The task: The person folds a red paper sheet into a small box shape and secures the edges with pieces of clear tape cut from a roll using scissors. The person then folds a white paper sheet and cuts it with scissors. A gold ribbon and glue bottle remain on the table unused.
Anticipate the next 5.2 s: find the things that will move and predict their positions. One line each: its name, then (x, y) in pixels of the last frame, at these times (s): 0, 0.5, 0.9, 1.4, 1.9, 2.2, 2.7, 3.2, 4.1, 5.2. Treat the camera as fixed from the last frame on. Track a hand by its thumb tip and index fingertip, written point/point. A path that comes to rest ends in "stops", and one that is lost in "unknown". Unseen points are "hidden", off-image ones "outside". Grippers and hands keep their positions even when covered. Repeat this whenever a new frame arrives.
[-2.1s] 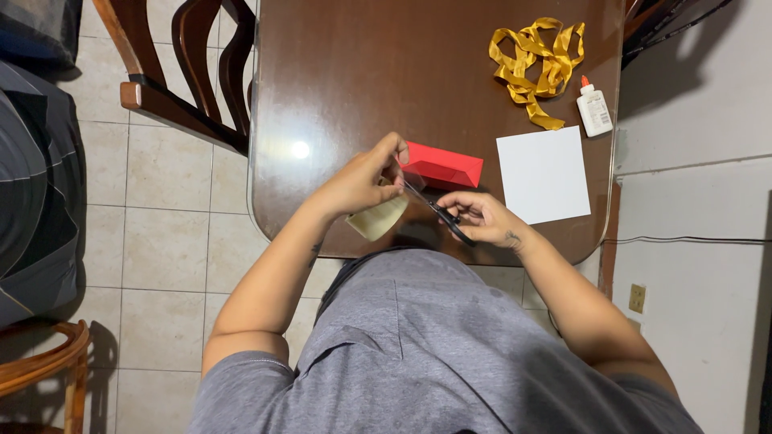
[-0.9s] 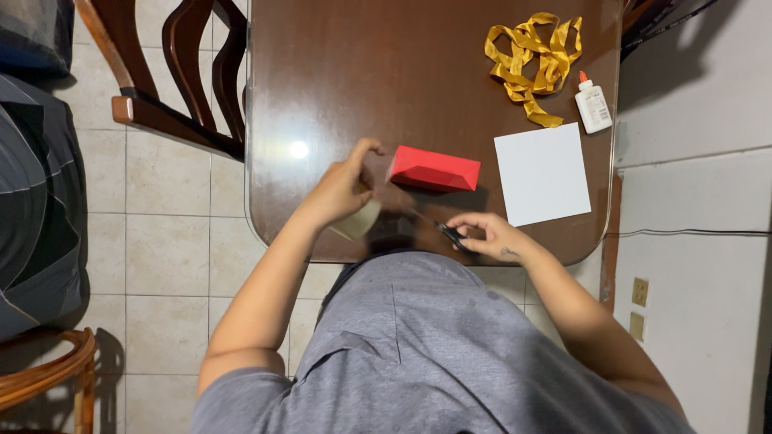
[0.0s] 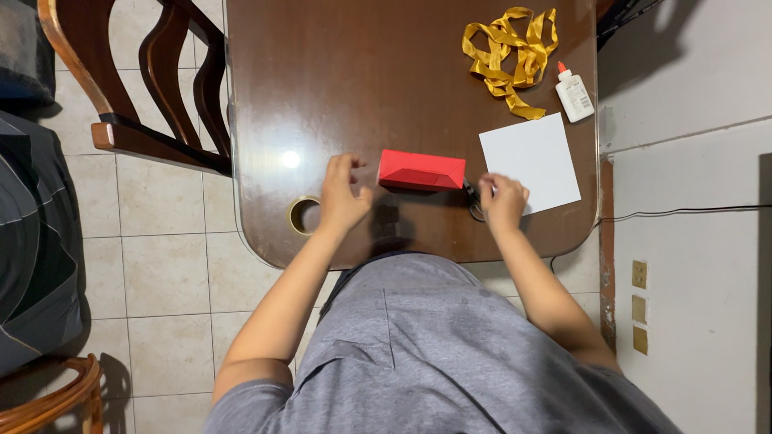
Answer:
red paper-wrapped box: (421, 171) (432, 173) (433, 169) (434, 169) (437, 168) (441, 167) (442, 166) (443, 166) (443, 161) (379, 174)
black-handled scissors: (473, 199) (473, 199) (473, 199) (473, 199) (473, 199) (473, 199) (473, 199) hidden hidden (471, 173)
left hand: (362, 187)/(360, 161) (411, 189)/(421, 162) (424, 175)/(417, 160) (425, 164)/(419, 161) (431, 166)/(422, 151) (431, 163)/(424, 152) (432, 162)/(424, 152) (432, 162)/(425, 152) (430, 165)/(445, 154) (326, 211)/(303, 181)
right hand: (480, 181)/(483, 177) (440, 174)/(445, 169) (458, 171)/(471, 143) (441, 165)/(460, 134) (453, 158)/(475, 130) (461, 171)/(462, 171) (454, 171)/(458, 172) (447, 175)/(462, 169) (454, 177)/(461, 160) (473, 179)/(480, 179)

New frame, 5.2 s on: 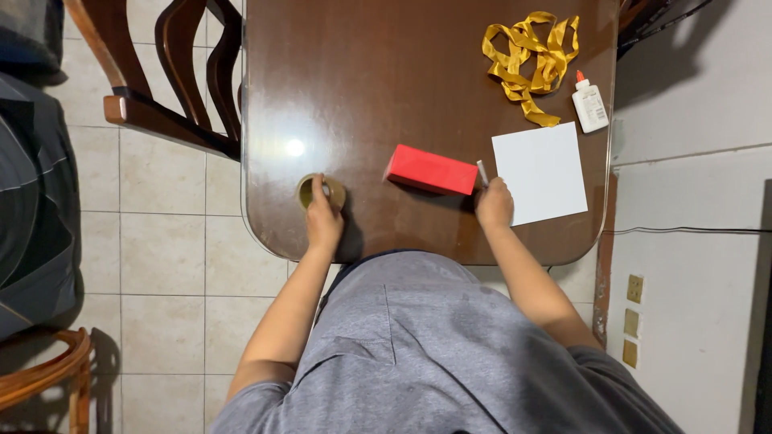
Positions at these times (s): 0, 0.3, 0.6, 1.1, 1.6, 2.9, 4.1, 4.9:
roll of clear tape: (321, 194) (382, 155) (445, 180) (431, 197) (375, 183) (377, 211) (333, 206) (315, 197)
black-handled scissors: (485, 181) (525, 160) (497, 163) (477, 179) (438, 230) (442, 210) (506, 173) (485, 203)
left hand: (337, 203)/(318, 171) (378, 176)/(344, 128) (428, 194)/(418, 134) (413, 159)/(414, 156) (355, 145)/(355, 146) (394, 185)/(398, 158) (350, 179)/(365, 146) (392, 188)/(392, 158)
right hand: (485, 188)/(492, 189) (506, 152)/(511, 141) (464, 155)/(465, 143) (453, 176)/(452, 173) (439, 249)/(422, 230) (452, 239)/(437, 201) (504, 187)/(511, 171) (465, 160)/(467, 151)

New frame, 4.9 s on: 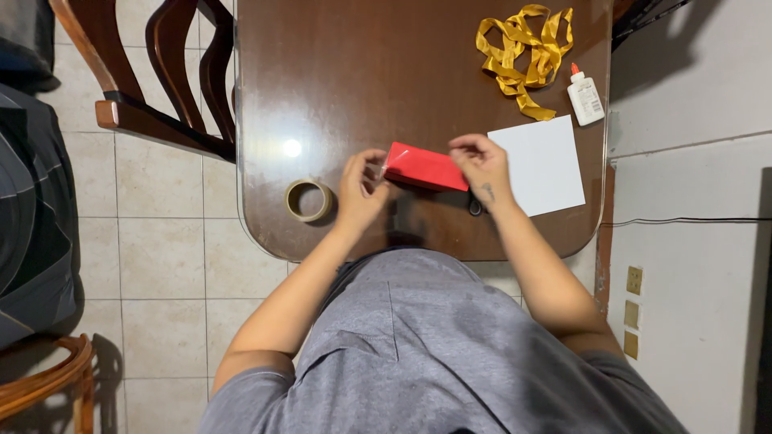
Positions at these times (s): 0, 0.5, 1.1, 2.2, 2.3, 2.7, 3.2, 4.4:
red paper-wrapped box: (427, 168) (427, 168) (407, 169) (406, 161) (407, 164) (410, 163) (429, 169) (429, 169)
roll of clear tape: (310, 200) (310, 200) (310, 200) (310, 200) (310, 200) (310, 200) (310, 200) (446, 161)
black-handled scissors: (475, 201) (475, 201) (475, 201) (475, 201) (475, 201) (475, 201) (475, 201) (499, 151)
left hand: (383, 186)/(382, 156) (387, 189)/(366, 147) (404, 185)/(395, 141) (387, 158)/(395, 142) (384, 158)/(395, 143) (389, 159)/(393, 143) (363, 165)/(365, 146) (422, 189)/(417, 145)
right hand: (455, 155)/(456, 147) (417, 157)/(420, 159) (412, 157)/(417, 159) (413, 142)/(421, 147) (414, 142)/(421, 147) (411, 145)/(418, 146) (478, 138)/(473, 131) (464, 141)/(467, 134)

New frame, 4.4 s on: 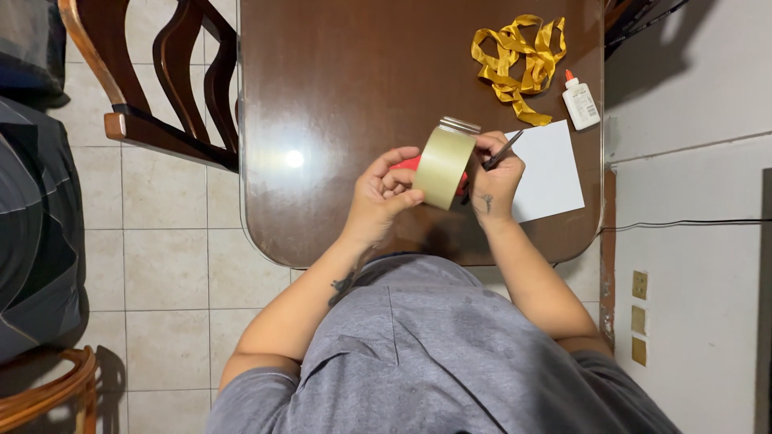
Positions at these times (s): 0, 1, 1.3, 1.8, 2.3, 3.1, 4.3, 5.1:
roll of clear tape: (444, 165) (414, 210) (407, 216) (374, 197) (371, 201) (379, 212) (338, 205) (308, 211)
black-handled scissors: (497, 156) (464, 195) (445, 228) (420, 236) (450, 196) (440, 193) (497, 176) (480, 203)
left hand: (422, 194)/(415, 150) (393, 156)/(393, 153) (407, 181)/(402, 159) (383, 164)/(384, 137) (386, 169)/(386, 144) (403, 178)/(405, 156) (339, 180)/(356, 134) (383, 192)/(392, 162)
right hand: (462, 146)/(465, 139) (435, 195)/(438, 196) (430, 218)/(431, 202) (417, 260)/(415, 227) (460, 226)/(451, 197) (451, 222)/(435, 191) (484, 195)/(495, 179) (478, 164)/(478, 162)

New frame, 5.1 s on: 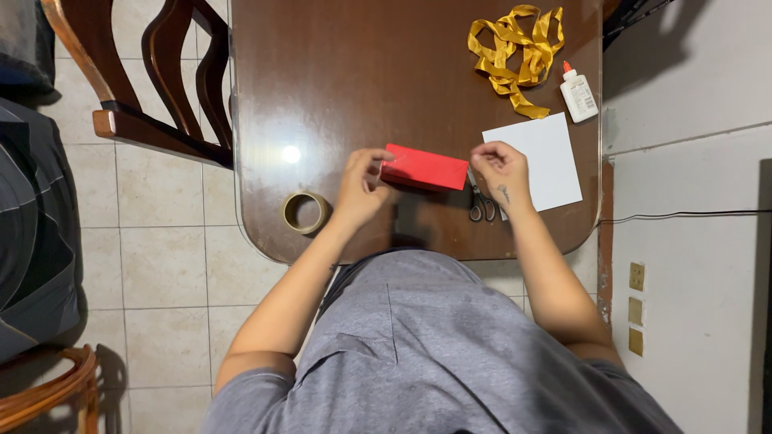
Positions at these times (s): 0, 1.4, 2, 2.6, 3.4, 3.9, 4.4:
left hand: (380, 188)/(389, 159) (414, 169)/(410, 143) (417, 159)/(412, 147) (413, 156)/(411, 149) (412, 179)/(425, 150) (397, 129)/(384, 111) (419, 193)/(370, 131)
right hand: (477, 159)/(477, 157) (440, 160)/(443, 162) (433, 163)/(443, 163) (410, 193)/(424, 150) (443, 190)/(453, 151) (455, 128)/(450, 134) (443, 131)/(437, 141)

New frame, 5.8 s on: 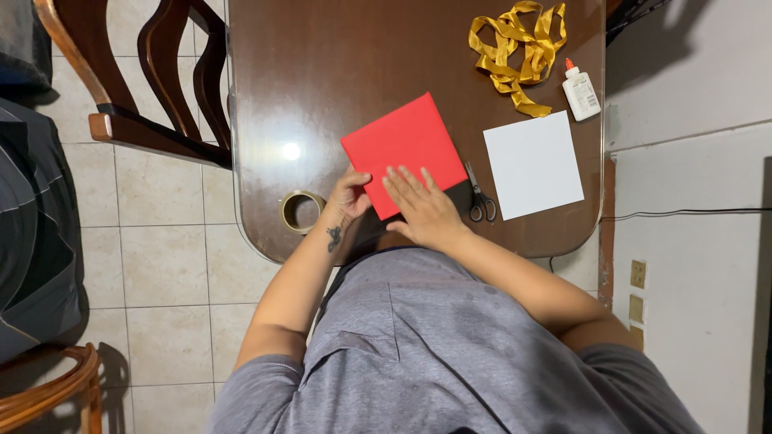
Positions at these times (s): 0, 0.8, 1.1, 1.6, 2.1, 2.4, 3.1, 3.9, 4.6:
red paper-wrapped box: (404, 154) (410, 168) (411, 172) (409, 175) (413, 180) (419, 154) (402, 177) (403, 171) (405, 170)
left hand: (368, 177)/(376, 146) (376, 178)/(386, 150) (386, 172)/(388, 150) (371, 156)/(386, 153) (386, 166)/(390, 154) (374, 142)/(395, 150) (377, 174)/(382, 155) (394, 201)/(399, 208) (401, 183)/(400, 150)
right hand: (390, 230)/(387, 180) (444, 149)/(434, 139) (446, 156)/(440, 143) (443, 170)/(445, 149) (442, 172)/(446, 157) (432, 176)/(449, 145) (427, 174)/(446, 148) (428, 143)/(428, 139) (402, 174)/(414, 141)

